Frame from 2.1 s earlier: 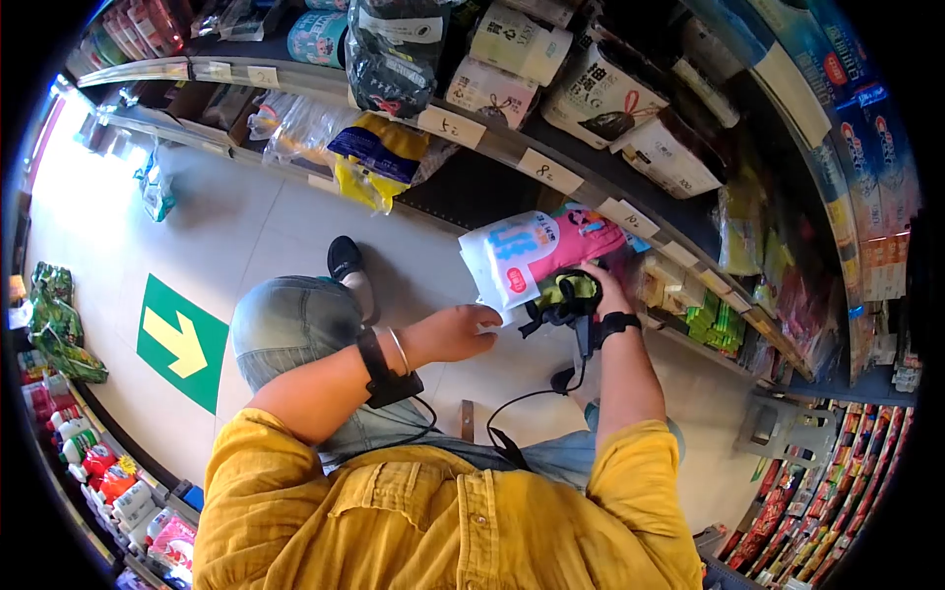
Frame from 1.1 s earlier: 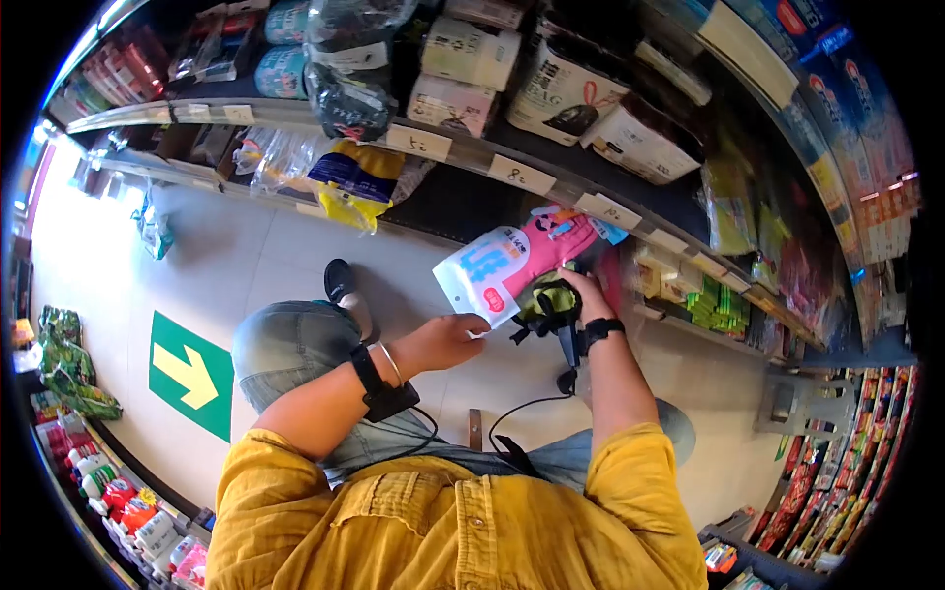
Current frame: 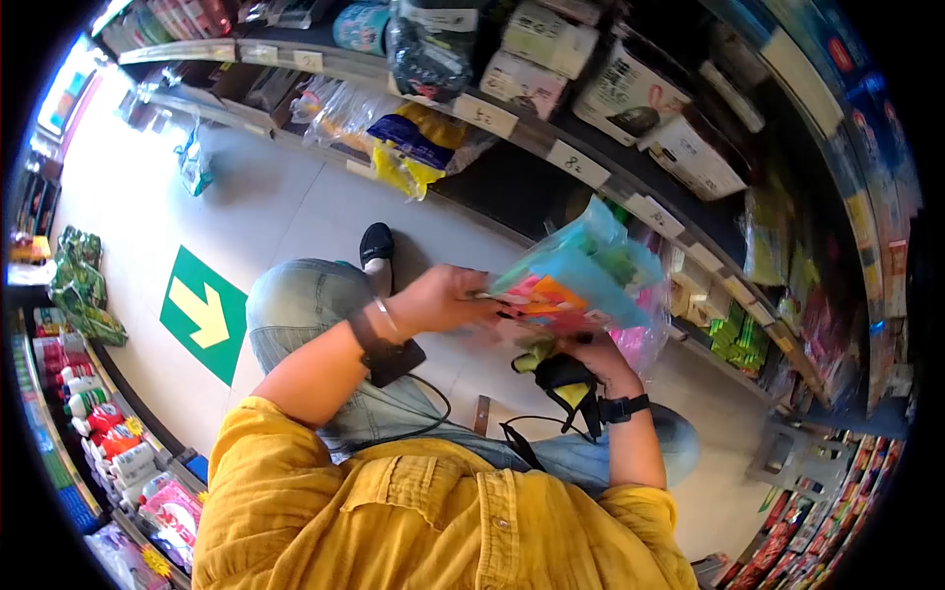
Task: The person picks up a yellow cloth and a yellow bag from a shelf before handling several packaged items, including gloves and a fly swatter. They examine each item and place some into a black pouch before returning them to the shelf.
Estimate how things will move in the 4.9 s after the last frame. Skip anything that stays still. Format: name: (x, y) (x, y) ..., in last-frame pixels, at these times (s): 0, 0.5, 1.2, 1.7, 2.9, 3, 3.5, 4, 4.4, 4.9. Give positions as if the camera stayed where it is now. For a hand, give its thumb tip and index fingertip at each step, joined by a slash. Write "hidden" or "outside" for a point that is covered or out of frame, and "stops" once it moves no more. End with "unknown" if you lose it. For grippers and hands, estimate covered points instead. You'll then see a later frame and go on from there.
pink rubber glove packs: (561, 289) (343, 156) (262, 170) (231, 167) (228, 158) (231, 151) (237, 142) (248, 131) (249, 133) (260, 138)
black and yellow-green cleaning cloth: (563, 379) (550, 334) (539, 252) (501, 184) hidden hidden hidden hidden (502, 177) (520, 196)
left hand: (501, 309)/(503, 297) (283, 208)/(276, 170) (173, 195)/(173, 174) (170, 213)/(168, 194) (174, 205)/(175, 187) (177, 198)/(179, 180) (185, 195)/(186, 171) (186, 182)/(187, 159) (194, 172)/(199, 154) (204, 177)/(209, 158)
right hand: (557, 335)/(558, 318) (564, 318)/(555, 306) (569, 202)/(553, 206) (492, 211)/(510, 185) (518, 123)/(530, 118) (520, 122)/(531, 117) (531, 128)/(540, 123) (538, 158)/(545, 149) (492, 187)/(504, 185) (523, 203)/(534, 200)

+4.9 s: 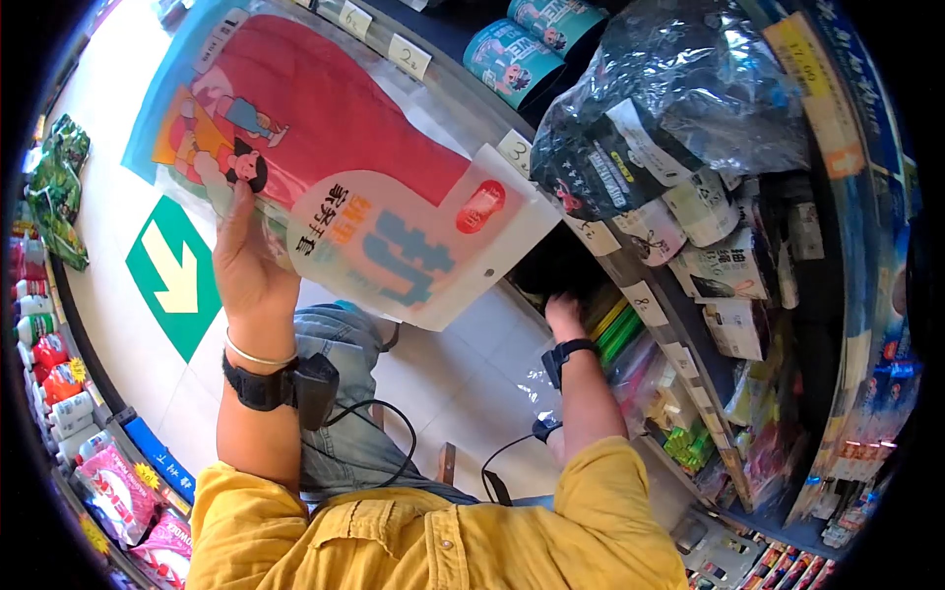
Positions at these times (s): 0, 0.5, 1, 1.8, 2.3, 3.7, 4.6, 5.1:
pink rubber glove packs: (332, 155) (332, 147) (312, 162) (606, 559) (584, 490) (555, 293) (555, 271) (542, 322)
black and yellow-green cleaning cloth: (555, 277) (558, 287) (530, 327) hidden hidden (436, 373) (442, 372) (468, 425)
left hand: (238, 187)/(250, 153) (225, 186)/(238, 144) (241, 211)/(236, 160) (516, 442)/(524, 429) (514, 427)/(518, 413) (483, 435)/(477, 409) (490, 432)/(486, 414) (507, 410)/(511, 403)
right hand: (557, 287)/(565, 284) (572, 257)/(581, 250) (524, 319)/(530, 316) (533, 429)/(543, 402) (584, 409)/(570, 395) (592, 284)/(598, 279) (592, 269)/(602, 256) (526, 407)/(485, 381)

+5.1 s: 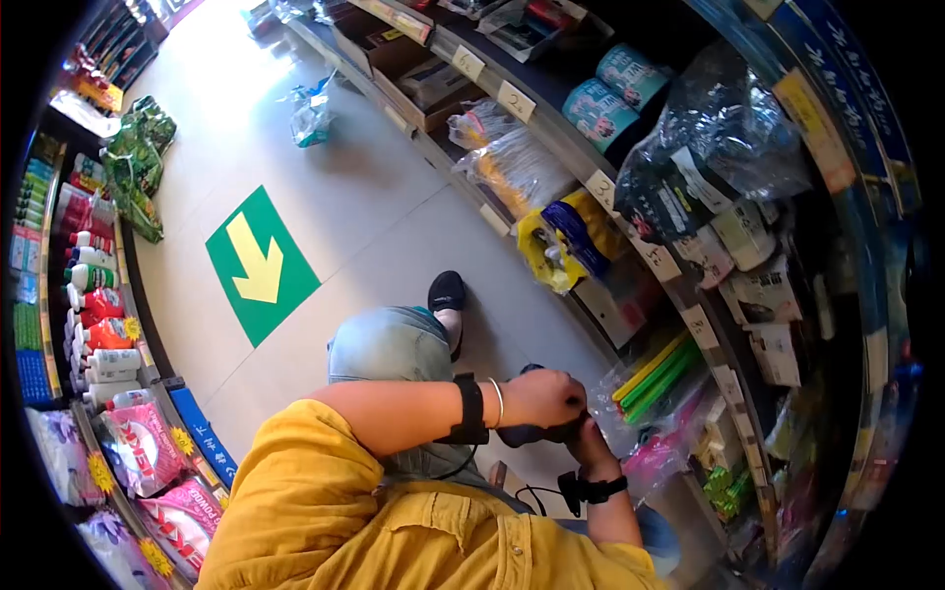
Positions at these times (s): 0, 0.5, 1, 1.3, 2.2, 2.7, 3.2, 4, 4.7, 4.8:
black and yellow-green cleaning cloth: (537, 422) (525, 438) (511, 379) (516, 377) (518, 380) (521, 378) (552, 381) (547, 382) (540, 370) (537, 365)
yellow and blue packet: (580, 233) (580, 233) (580, 233) (576, 230) (614, 331) (611, 296) stops
bagged bundle of colorful fly swatters: (653, 376) (653, 376) (653, 376) (653, 376) (653, 376) (653, 376) (653, 376) (699, 392) (668, 392) (668, 391)
left hand: (576, 406)/(579, 403) (562, 418)/(574, 399) (543, 424)/(553, 409) (538, 420)/(554, 410) (535, 430)/(553, 416) (539, 423)/(552, 414) (558, 428)/(569, 424) (555, 424)/(559, 410) (556, 412)/(555, 396) (557, 405)/(555, 387)
right hand: (591, 408)/(555, 387) (541, 429)/(541, 409) (629, 277)/(614, 282) (604, 230)/(598, 242) (617, 349)/(622, 344) (629, 294)/(631, 290) (636, 367)/(656, 362) (639, 417)/(639, 414) (598, 415)/(592, 414) (596, 415)/(590, 412)

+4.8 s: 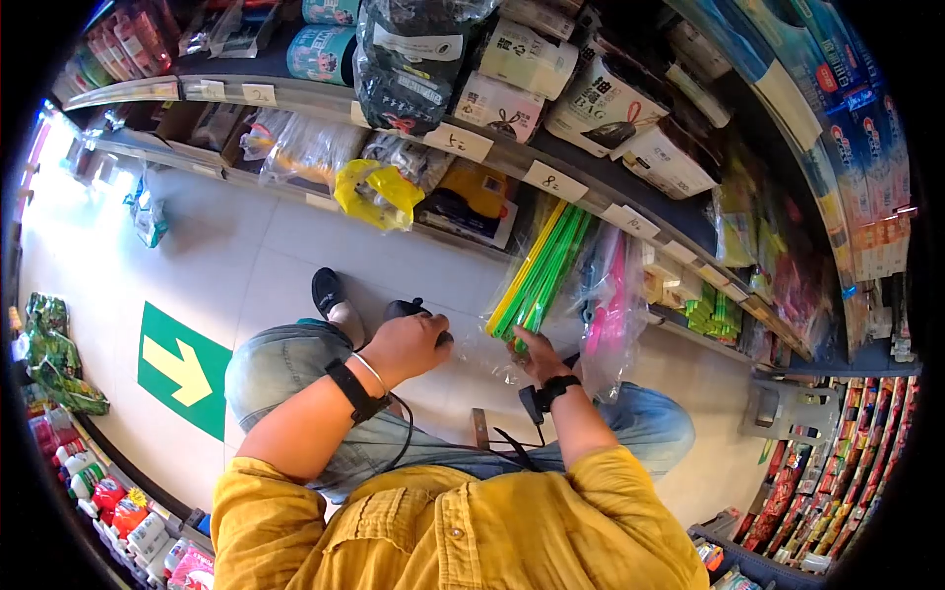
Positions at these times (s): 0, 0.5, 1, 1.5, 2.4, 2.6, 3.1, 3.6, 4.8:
black and yellow-green cleaning cloth: (409, 314) (433, 351) (500, 374) (496, 369) (638, 332) (626, 306) (496, 330) (498, 376) (539, 328)
bagged bundle of colorful fly swatters: (539, 270) (500, 304) (505, 322) (506, 318) (536, 340) (561, 362) (503, 401) (506, 376) (494, 377)
left hand: (451, 340)/(441, 324) (480, 309)/(467, 324) (472, 362)/(482, 354) (457, 359)/(469, 347) (461, 389)/(475, 368) (466, 415)/(480, 391) (409, 503)/(425, 460) (395, 515)/(413, 471) (389, 520)/(418, 459)
right hand: (519, 322)/(515, 322) (486, 371)/(475, 370) (439, 396)/(443, 399) (470, 405)/(486, 406) (645, 325)/(641, 310) (626, 303)/(638, 285) (525, 365)/(528, 334) (514, 405)/(511, 388) (534, 393)/(543, 365)

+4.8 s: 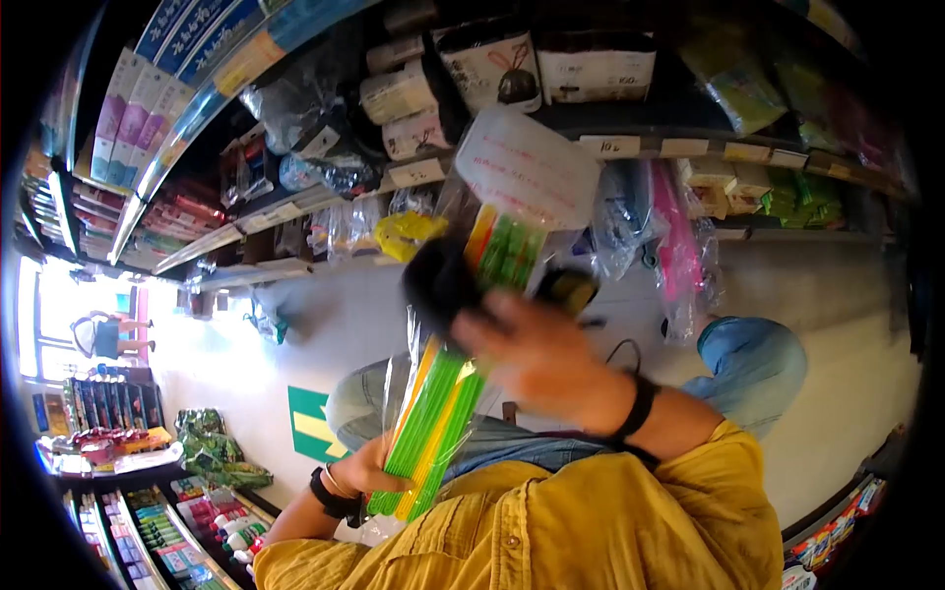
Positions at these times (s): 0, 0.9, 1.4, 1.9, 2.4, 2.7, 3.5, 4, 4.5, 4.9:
black and yellow-green cleaning cloth: (455, 292) (670, 203) (664, 241) (544, 273) (418, 356) (514, 285) (449, 333) (513, 318) (598, 311) (589, 329)
bagged bundle of colorful fly swatters: (462, 347) (465, 326) (452, 388) (444, 404) (420, 405) (429, 387) (423, 397) (419, 386) (402, 295) (390, 226)
left hand: (411, 484)/(439, 433) (392, 484)/(383, 451) (346, 446)/(347, 422) (362, 448)/(343, 419) (366, 451)/(343, 422) (367, 449)/(343, 420) (366, 444)/(346, 416) (361, 446)/(336, 417) (332, 368)/(320, 333) (362, 285)/(344, 258)
right hand: (485, 352)/(468, 322) (675, 196)/(691, 172) (678, 221)/(687, 199) (547, 288)/(549, 258) (457, 367)/(440, 349) (506, 294)/(510, 271) (462, 358)/(460, 339) (523, 323)/(521, 294) (599, 297)/(610, 273) (590, 316)/(601, 291)

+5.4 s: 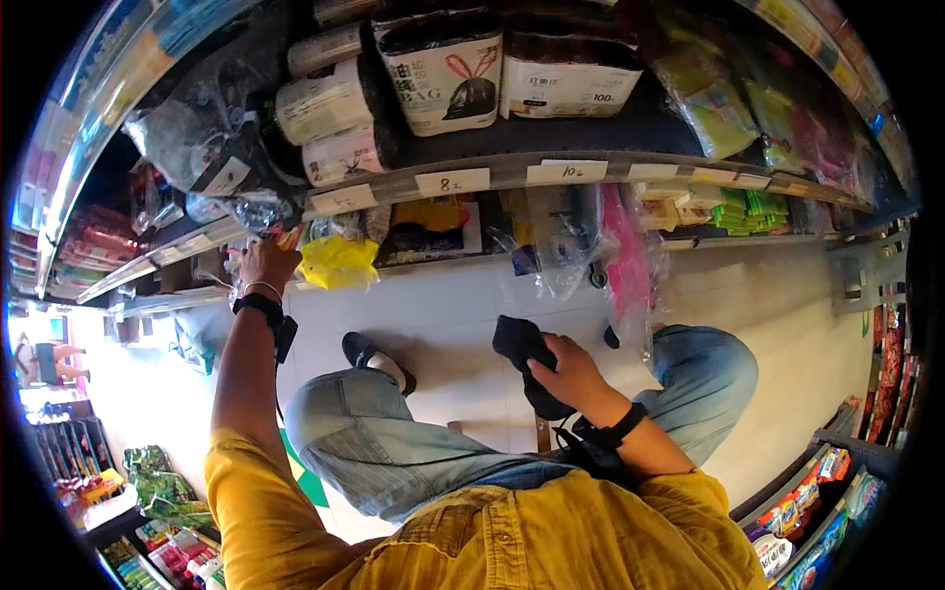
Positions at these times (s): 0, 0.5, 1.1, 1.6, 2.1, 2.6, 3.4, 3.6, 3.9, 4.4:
black and yellow-green cleaning cloth: (532, 361) (534, 349) (562, 334) (575, 280) (575, 277) (475, 442) (563, 389) (464, 401) (557, 351) (448, 423)
bagged bundle of colorful fly swatters: (291, 236) (312, 234) (301, 253) stops
bagged grey fly swatter: (564, 236) (564, 236) (564, 236) (564, 209) (552, 211) (476, 305) (487, 288) (517, 290) (492, 388) (477, 344)
left hand: (292, 251)/(279, 229) (318, 249)/(301, 214) (419, 541)/(445, 496) (460, 359)/(466, 354) (477, 366)/(482, 362) (447, 345)/(478, 362) (466, 395)/(459, 377) (474, 422)/(476, 400) (442, 494)/(442, 465) (421, 491)/(415, 467)
right hand: (535, 357)/(544, 329) (536, 346)/(547, 317) (562, 313)/(581, 283) (573, 259)/(607, 224) (580, 257)/(599, 237) (490, 435)/(489, 404) (566, 395)/(572, 352) (505, 430)/(494, 391) (575, 322)/(583, 284) (489, 436)/(479, 404)

